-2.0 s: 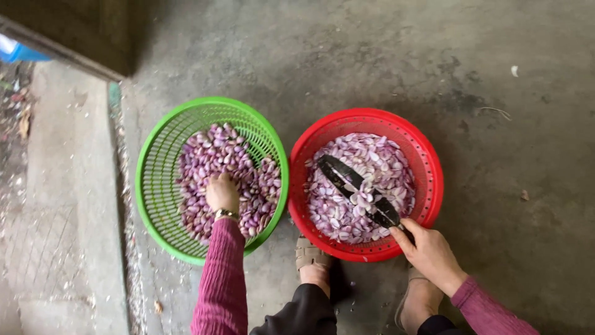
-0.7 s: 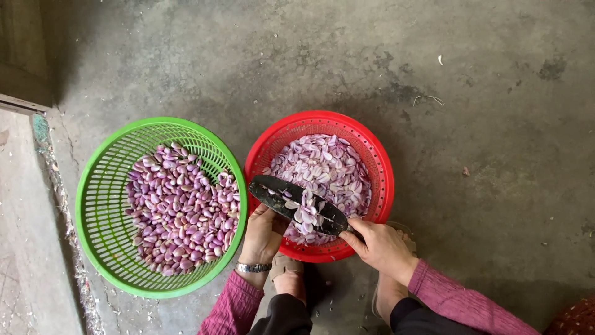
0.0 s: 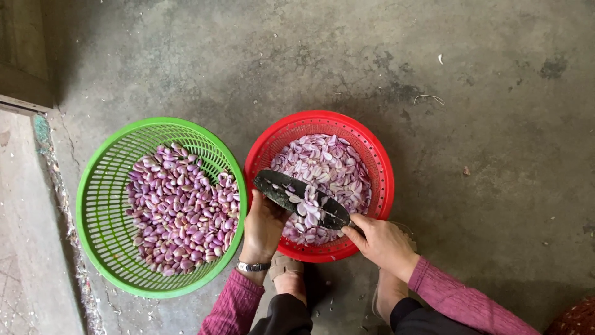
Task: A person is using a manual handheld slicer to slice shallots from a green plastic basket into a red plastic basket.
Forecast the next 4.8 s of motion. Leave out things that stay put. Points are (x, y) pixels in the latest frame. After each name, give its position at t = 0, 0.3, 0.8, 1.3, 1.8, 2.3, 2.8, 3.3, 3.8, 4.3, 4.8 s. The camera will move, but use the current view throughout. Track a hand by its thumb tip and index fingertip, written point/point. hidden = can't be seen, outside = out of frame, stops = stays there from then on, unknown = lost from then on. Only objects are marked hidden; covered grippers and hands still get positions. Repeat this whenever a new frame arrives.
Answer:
black handheld slicer: (303, 200) (304, 201) (305, 206) (321, 189) (319, 194) (290, 208) (301, 195) (301, 202) (302, 207) (320, 187) (320, 189)
left hand: (258, 193)/(279, 189) (280, 195)/(272, 184) (279, 197)/(275, 188) (224, 195)/(224, 207) (182, 204)/(179, 199) (273, 212)/(272, 206) (289, 214)/(293, 210) (257, 196)/(273, 191) (278, 199)/(276, 191) (235, 201)/(228, 202) (195, 227)/(196, 216)
right hand: (345, 229)/(349, 224) (345, 230)/(350, 225) (347, 232)/(352, 223) (357, 225)/(359, 220) (354, 228)/(358, 220) (333, 237)/(340, 239) (339, 228)/(345, 226) (341, 231)/(348, 227) (344, 234)/(349, 226) (355, 223)/(357, 221) (357, 226)/(360, 217)

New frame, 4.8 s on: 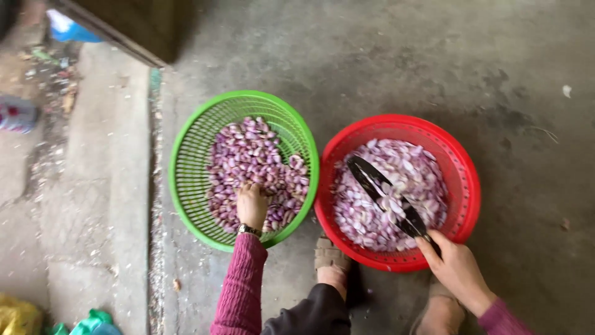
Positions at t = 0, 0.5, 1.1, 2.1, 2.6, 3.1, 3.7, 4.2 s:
black handheld slicer: (388, 196) (360, 205) (375, 195) (368, 206) (368, 212) (387, 197) (368, 205) (357, 209)
left hand: (257, 197)/(260, 188) (327, 196)/(328, 192) (355, 218)/(359, 213) (341, 198)/(340, 193) (346, 199)/(342, 190) (313, 199)/(321, 184) (301, 193)/(299, 182) (339, 202)/(340, 197)
right hand: (420, 245)/(423, 237) (402, 248)/(408, 243) (409, 243)/(416, 246) (407, 246)/(411, 240) (406, 249)/(412, 243) (417, 244)/(421, 237) (404, 247)/(408, 242) (400, 248)/(404, 242)

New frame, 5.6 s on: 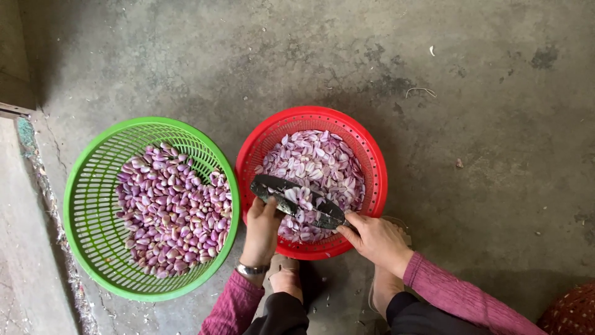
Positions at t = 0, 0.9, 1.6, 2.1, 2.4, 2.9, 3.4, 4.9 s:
black handheld slicer: (298, 202) (303, 204) (304, 196) (282, 206) (287, 208) (293, 200) (296, 205) (284, 207)
left hand: (276, 198)/(266, 194) (281, 201)/(282, 190) (220, 222)/(224, 217) (265, 208)/(267, 205) (265, 206)/(265, 201) (254, 194)/(272, 195) (268, 196)/(268, 187) (265, 209)/(265, 204)

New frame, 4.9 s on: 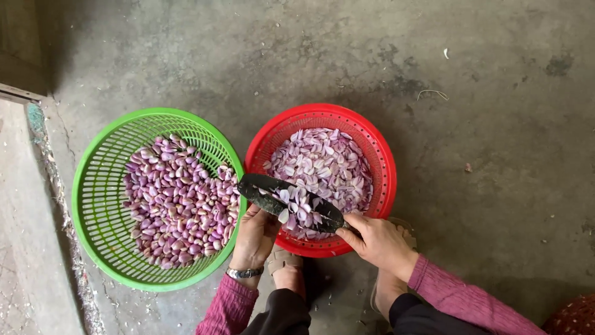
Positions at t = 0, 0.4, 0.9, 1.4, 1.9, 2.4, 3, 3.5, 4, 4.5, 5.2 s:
black handheld slicer: (292, 203) (300, 197) (305, 193) (308, 196) (308, 199) (309, 200) (322, 183) (295, 203) (298, 194) (303, 193) (303, 202)
left hand: (273, 204)/(273, 198) (278, 199)/(280, 198) (283, 198)/(286, 195) (285, 198)/(283, 189) (280, 193)/(276, 180) (282, 193)/(283, 187) (245, 202)/(246, 214) (248, 199)/(248, 192) (279, 208)/(281, 201) (263, 187)/(284, 188) (277, 193)/(275, 184)
right hand: (340, 231)/(343, 224) (343, 228)/(349, 226) (348, 226)/(351, 222) (348, 225)/(353, 220) (349, 226)/(353, 219) (350, 227)/(354, 219) (358, 220)/(362, 213) (341, 231)/(344, 222) (342, 225)/(351, 221) (344, 224)/(349, 219) (345, 229)/(350, 222)

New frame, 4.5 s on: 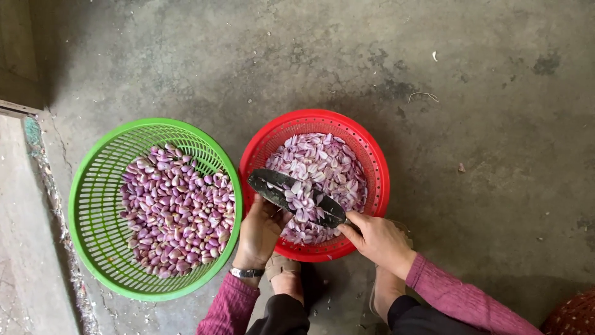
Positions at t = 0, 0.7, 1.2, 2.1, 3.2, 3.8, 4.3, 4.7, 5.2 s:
black handheld slicer: (298, 198) (299, 208) (301, 209) (312, 199) (302, 202) (310, 197) (311, 202) (322, 193) (322, 195)
left hand: (259, 194)/(279, 195) (273, 199)/(271, 191) (276, 201)/(271, 191) (207, 190)/(212, 176) (283, 204)/(285, 198) (269, 190)/(279, 183) (285, 194)/(284, 180) (258, 198)/(245, 176) (214, 216)/(216, 212)
right hand: (341, 228)/(345, 223) (341, 233)/(347, 226) (342, 234)/(348, 225) (348, 232)/(349, 237) (346, 234)/(348, 225) (350, 230)/(358, 221) (352, 234)/(359, 225) (359, 231)/(362, 225) (358, 232)/(361, 228)

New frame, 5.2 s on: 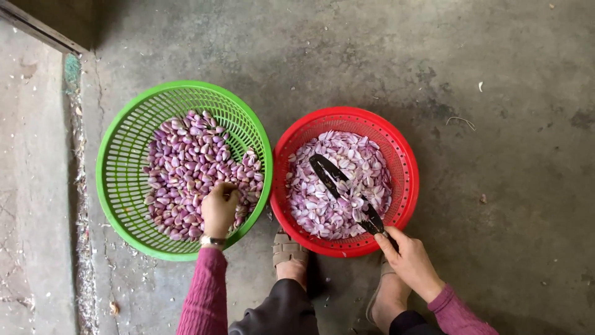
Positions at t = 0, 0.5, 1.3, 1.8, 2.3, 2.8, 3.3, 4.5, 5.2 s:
black handheld slicer: (347, 195) (326, 198) (335, 193) (340, 186) (337, 194) (335, 197) (353, 188) (327, 195) (340, 185)
left hand: (234, 191)/(236, 188) (296, 192)/(296, 184) (311, 197)/(315, 192) (318, 198)/(321, 194) (314, 183)/(300, 178) (314, 184)/(317, 171) (284, 186)/(288, 181) (303, 193)/(308, 184) (317, 197)/(324, 194)
right hand: (377, 238)/(378, 235) (364, 240)/(364, 231) (370, 235)/(377, 236) (373, 231)/(377, 230) (371, 234)/(379, 232) (369, 236)/(377, 231) (378, 232)/(379, 232) (364, 236)/(369, 223) (372, 229)/(377, 230)

